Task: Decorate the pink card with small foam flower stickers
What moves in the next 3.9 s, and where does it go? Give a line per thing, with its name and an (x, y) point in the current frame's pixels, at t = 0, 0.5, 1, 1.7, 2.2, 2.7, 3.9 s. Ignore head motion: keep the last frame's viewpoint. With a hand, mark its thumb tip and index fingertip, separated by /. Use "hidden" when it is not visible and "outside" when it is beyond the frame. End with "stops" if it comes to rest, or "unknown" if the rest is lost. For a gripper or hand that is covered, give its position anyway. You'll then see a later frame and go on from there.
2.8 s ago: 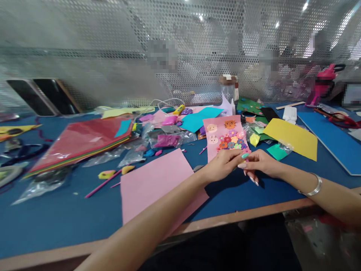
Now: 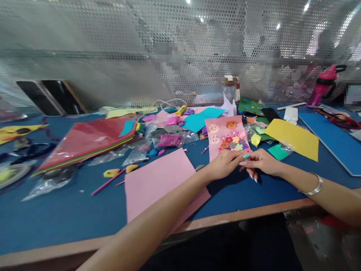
small yellow and magenta clay lump: (245, 159) (243, 154) (240, 150) (244, 158) (242, 152) (239, 146) (242, 154)
left hand: (246, 156)/(239, 169) (240, 147)/(235, 159) (235, 141)/(235, 145) (246, 153)/(242, 165) (238, 145)/(232, 155) (233, 139)/(234, 144) (241, 151)/(242, 152)
right hand: (240, 166)/(243, 171) (241, 157)/(241, 165) (241, 153)/(242, 162) (239, 163)/(246, 172) (240, 156)/(242, 165) (242, 153)/(244, 162) (240, 156)/(244, 167)

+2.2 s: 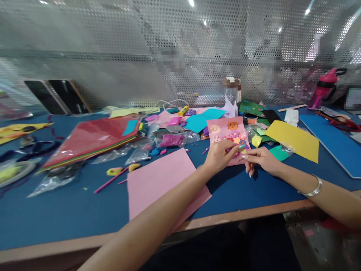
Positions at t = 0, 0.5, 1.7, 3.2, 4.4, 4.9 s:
left hand: (239, 145)/(233, 155) (234, 140)/(235, 144) (242, 152)/(243, 153) (244, 153)/(243, 156) stops

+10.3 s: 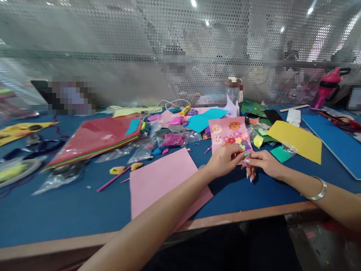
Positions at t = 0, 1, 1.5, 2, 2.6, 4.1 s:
small yellow and magenta clay lump: (246, 157) (248, 156) (248, 153) (245, 155) (244, 145) (244, 148)
left hand: (245, 153)/(244, 159) (250, 162)/(248, 152) (245, 154)/(246, 153) (244, 152)/(239, 163) (243, 145)/(243, 143) (242, 148)/(240, 149)
right hand: (243, 160)/(244, 168) (246, 153)/(248, 163) (248, 147)/(247, 166) (243, 157)/(246, 165) (248, 148)/(248, 155) (248, 147)/(252, 157)

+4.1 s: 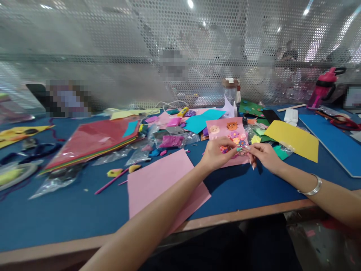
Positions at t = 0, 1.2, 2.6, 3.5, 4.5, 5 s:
left hand: (239, 148)/(238, 149) (245, 155)/(247, 152) (242, 154)/(243, 153) (243, 155)/(241, 155) (242, 155)/(243, 147) (240, 153)/(243, 151)
right hand: (246, 147)/(249, 157) (244, 150)/(245, 163) (246, 148)/(247, 156) (244, 149)/(249, 160) (244, 155)/(244, 157) (243, 152)/(245, 160)

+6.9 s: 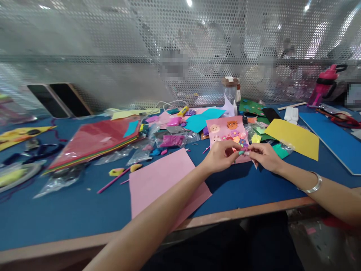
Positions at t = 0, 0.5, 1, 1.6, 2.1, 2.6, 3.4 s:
right hand: (245, 153)/(246, 158) (250, 145)/(250, 147) (245, 148)/(246, 157) (245, 150)/(248, 156) (247, 145)/(247, 150) (245, 157)/(241, 155) (246, 152)/(241, 148)

